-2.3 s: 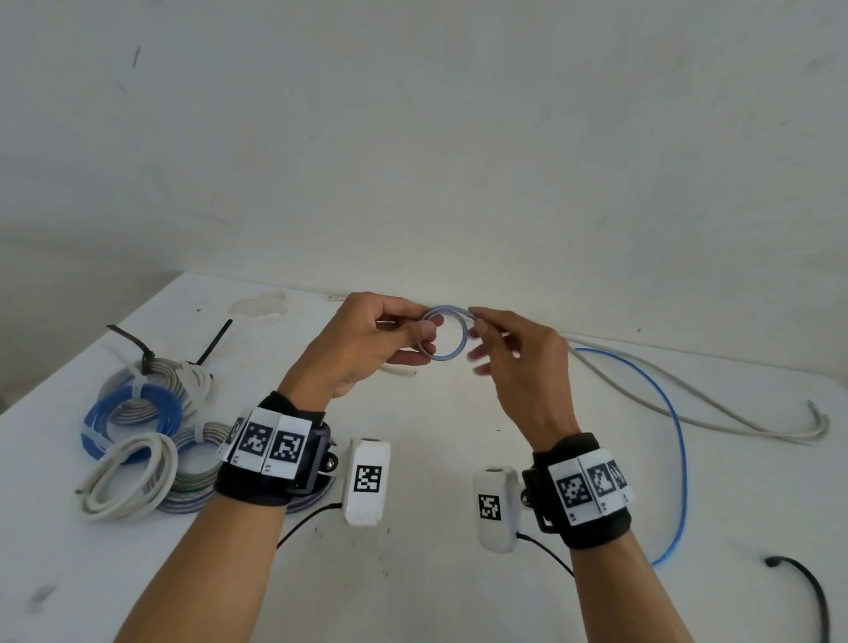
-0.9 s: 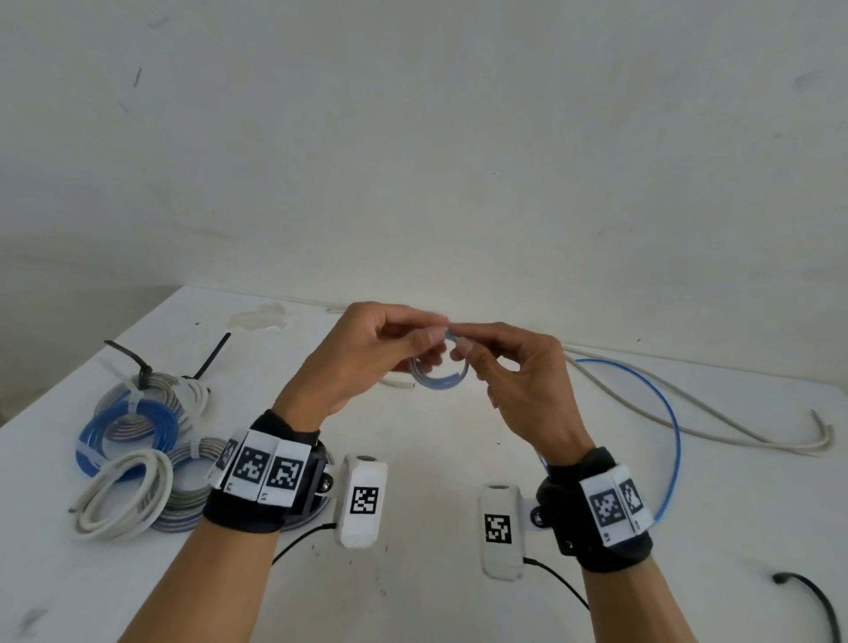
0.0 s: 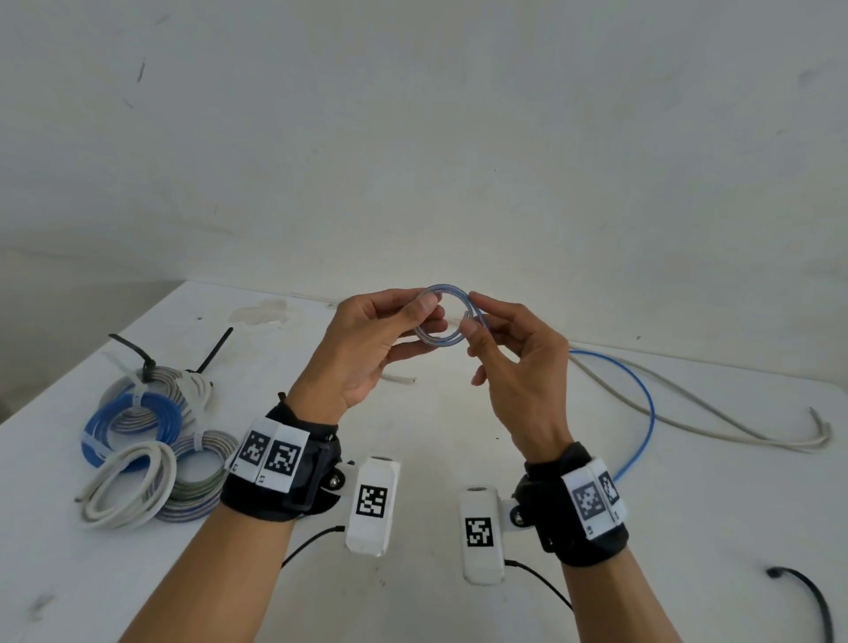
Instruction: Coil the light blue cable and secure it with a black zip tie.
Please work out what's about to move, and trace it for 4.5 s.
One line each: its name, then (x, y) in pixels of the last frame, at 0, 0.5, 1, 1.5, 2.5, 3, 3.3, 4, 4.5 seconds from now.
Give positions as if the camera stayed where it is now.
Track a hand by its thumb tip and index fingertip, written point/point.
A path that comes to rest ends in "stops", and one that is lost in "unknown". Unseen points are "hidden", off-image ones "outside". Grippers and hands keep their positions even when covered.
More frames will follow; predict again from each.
light blue cable: (443, 316) (430, 323) (434, 347) (441, 355) (436, 315) (440, 323) (437, 365) (428, 313) (424, 350)
left hand: (425, 300)/(436, 296) (413, 310)/(418, 306) (430, 287)/(447, 314) (443, 321)/(460, 345) (419, 304)/(425, 295) (430, 280)/(435, 274) (446, 298)/(445, 342) (401, 276)/(424, 301) (431, 288)/(438, 342)
right hand: (468, 323)/(473, 300) (477, 325)/(474, 314) (457, 338)/(450, 319) (466, 332)/(459, 320) (495, 322)/(487, 304) (472, 322)/(474, 306) (463, 339)/(448, 321) (455, 322)/(458, 302) (457, 332)/(445, 310)

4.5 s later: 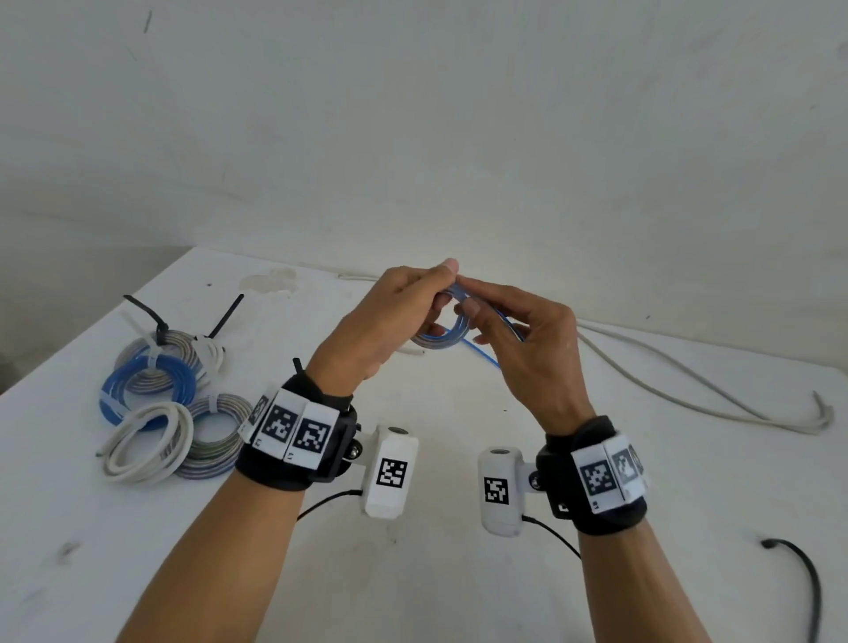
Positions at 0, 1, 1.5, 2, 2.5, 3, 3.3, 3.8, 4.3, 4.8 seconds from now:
light blue cable: (441, 320) (434, 299) (453, 312) (440, 294) (448, 319) (456, 294) (488, 278) (483, 272) (480, 260) (487, 265)
left hand: (450, 257)/(455, 312) (423, 251)/(425, 289) (438, 261)/(462, 297) (427, 237)/(428, 284) (442, 257)/(466, 298) (451, 243)/(459, 284) (454, 277)/(462, 275) (455, 273)/(458, 259) (450, 260)/(455, 240) (458, 265)/(458, 243)
right hand: (476, 303)/(464, 280) (477, 295)/(478, 268) (486, 296)/(478, 275) (484, 289)/(481, 270) (479, 303)/(470, 278) (494, 283)/(491, 257) (526, 273)/(524, 248) (522, 272)/(524, 245) (495, 283)/(519, 235) (501, 284)/(524, 234)

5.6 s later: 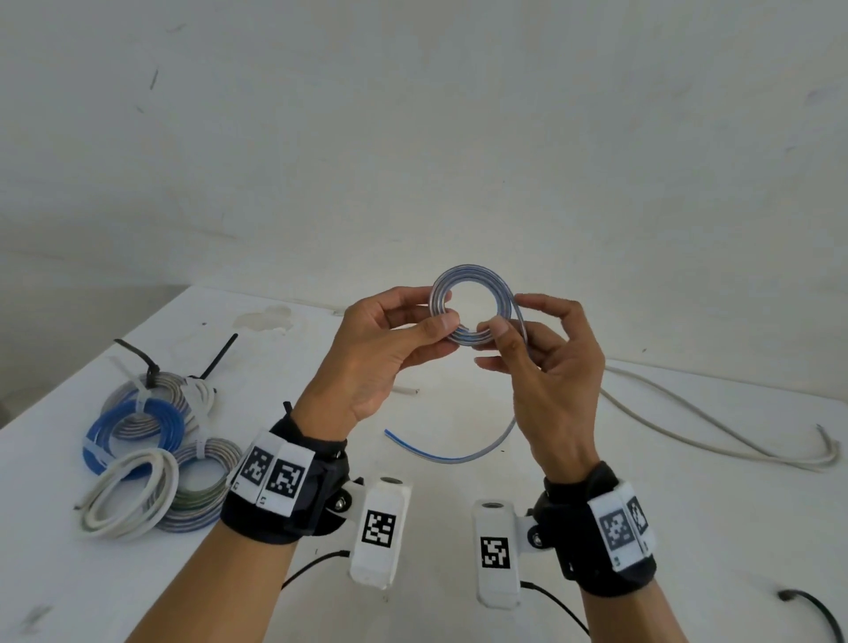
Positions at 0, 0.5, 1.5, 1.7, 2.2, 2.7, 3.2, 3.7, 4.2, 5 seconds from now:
light blue cable: (472, 305) (455, 369) (433, 321) (441, 349) (424, 333) (438, 357) (428, 327) (437, 352) (439, 327) (444, 346)
left hand: (450, 319)/(448, 299) (446, 303)/(465, 342) (405, 285)/(420, 309) (423, 301)/(449, 332) (410, 283)/(416, 323) (431, 305)/(449, 353) (406, 286)/(422, 316) (429, 298)/(429, 339) (413, 292)/(426, 320) (434, 291)/(433, 333)
right hand: (499, 321)/(519, 302) (480, 346)/(470, 328) (464, 335)/(471, 322) (477, 336)/(476, 320) (473, 333)/(467, 311) (468, 345)/(464, 316) (461, 334)/(469, 295) (481, 336)/(468, 310) (483, 330)/(482, 305) (490, 324)/(483, 314)

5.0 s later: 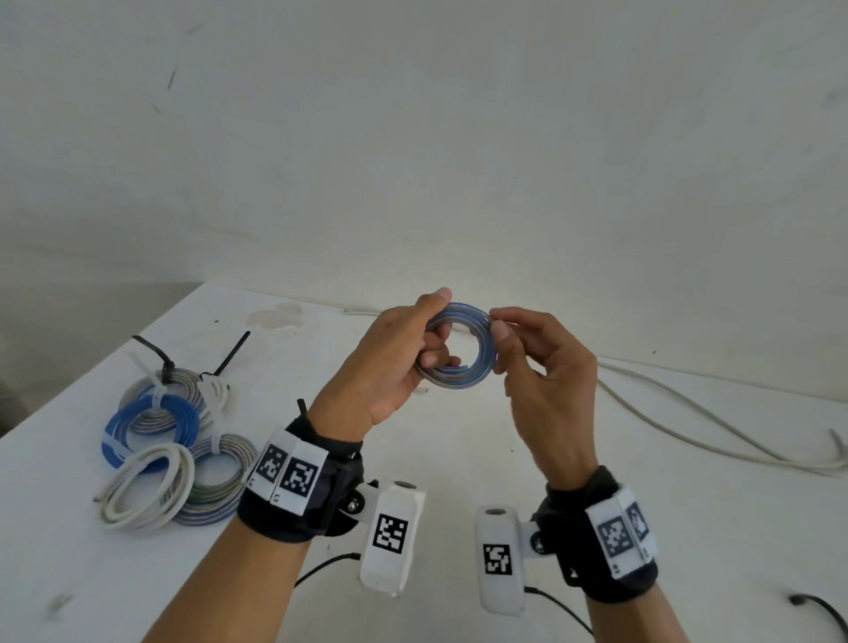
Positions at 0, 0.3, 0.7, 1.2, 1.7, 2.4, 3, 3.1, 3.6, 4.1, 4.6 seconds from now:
light blue cable: (457, 346) (458, 332) (459, 338) (477, 412) (635, 497) (617, 475) (435, 349) (429, 351) (426, 349) (422, 345) (441, 348)
black zip tie: hidden hidden hidden hidden hidden (720, 504) (471, 342) (462, 346) (440, 353) (426, 332) (464, 344)
left hand: (447, 292)/(446, 333) (431, 286)/(437, 316) (431, 305)/(448, 328) (484, 358)/(477, 402) (650, 442)/(649, 490) (629, 426)/(625, 465) (423, 312)/(416, 349) (416, 318)/(409, 357) (427, 320)/(428, 337) (419, 304)/(441, 311) (444, 316)/(466, 306)
right hand: (503, 325)/(496, 315) (497, 326)/(498, 307) (484, 342)/(500, 325) (498, 396)/(497, 378) (694, 461)/(701, 466) (708, 485)/(717, 482) (459, 355)/(456, 371) (450, 358)/(450, 374) (443, 363)/(438, 356) (451, 369)/(439, 334) (477, 350)/(465, 374)

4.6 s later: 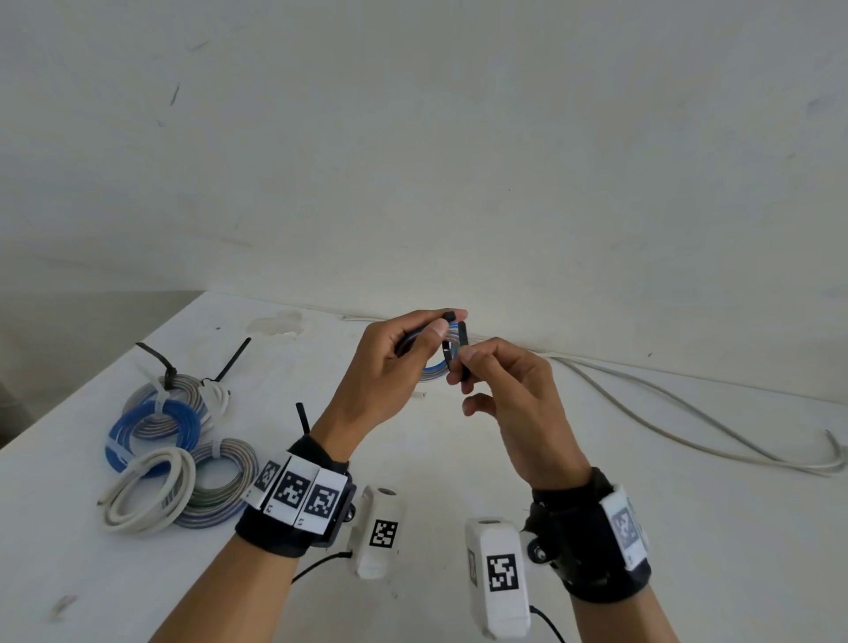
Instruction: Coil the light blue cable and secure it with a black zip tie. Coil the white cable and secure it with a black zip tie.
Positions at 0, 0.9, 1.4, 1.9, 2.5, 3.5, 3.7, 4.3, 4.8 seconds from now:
light blue cable: (435, 351) (443, 357) (457, 378) (496, 432) (486, 424) (321, 470) (257, 505) (186, 567) (224, 537)
black zip tie: (457, 347) (475, 356) (483, 374) (519, 381) (517, 353) (354, 343) (296, 384) (234, 463) (254, 449)
left hand: (437, 321)/(459, 310) (456, 342)/(479, 335) (470, 349)/(487, 358) (505, 378)/(516, 404) (510, 372)/(501, 404) (301, 359)/(377, 396) (281, 455)/(302, 445) (183, 532)/(195, 514) (192, 497)/(214, 465)
right hand: (470, 354)/(458, 377) (480, 349)/(464, 370) (491, 337)/(488, 343) (539, 329)/(527, 339) (527, 328)/(515, 344) (351, 296)/(373, 323) (278, 334)/(307, 351) (234, 527)/(259, 503) (264, 525)/(274, 496)

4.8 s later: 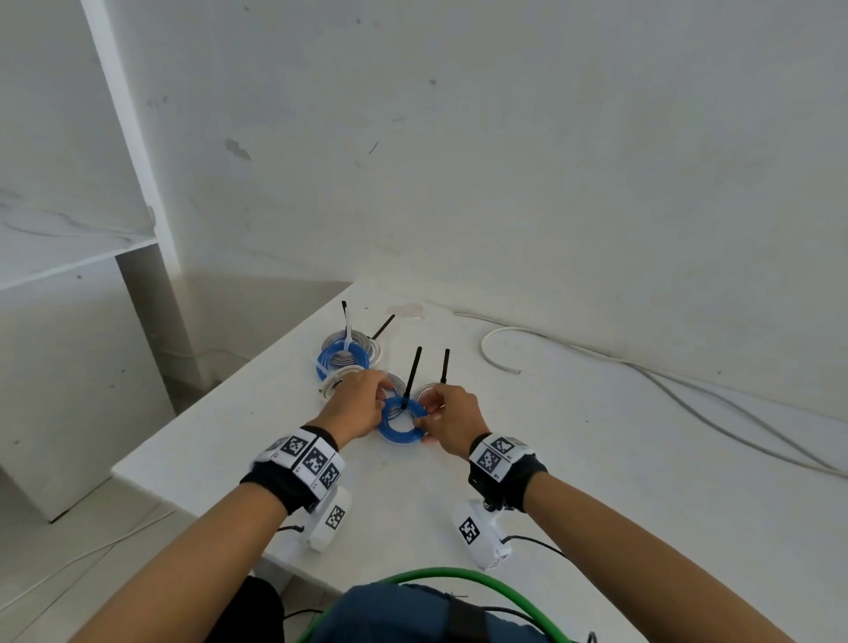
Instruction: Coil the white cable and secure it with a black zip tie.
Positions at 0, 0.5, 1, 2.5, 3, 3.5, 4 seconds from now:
white cable: (656, 371) (656, 371) (672, 368) (678, 385) (628, 393) (623, 392) (676, 386)
left hand: (375, 399)/(386, 384) (453, 354)/(454, 352) (503, 369)/(503, 360) (543, 322)/(548, 338) (514, 319)/(530, 327) (484, 280)/(489, 281) (561, 321)/(552, 352)
right hand: (417, 425)/(423, 410) (466, 399)/(467, 395) (551, 394)/(557, 392) (596, 294)/(589, 307) (564, 323)/(553, 324) (546, 347)/(543, 356) (585, 322)/(600, 338)

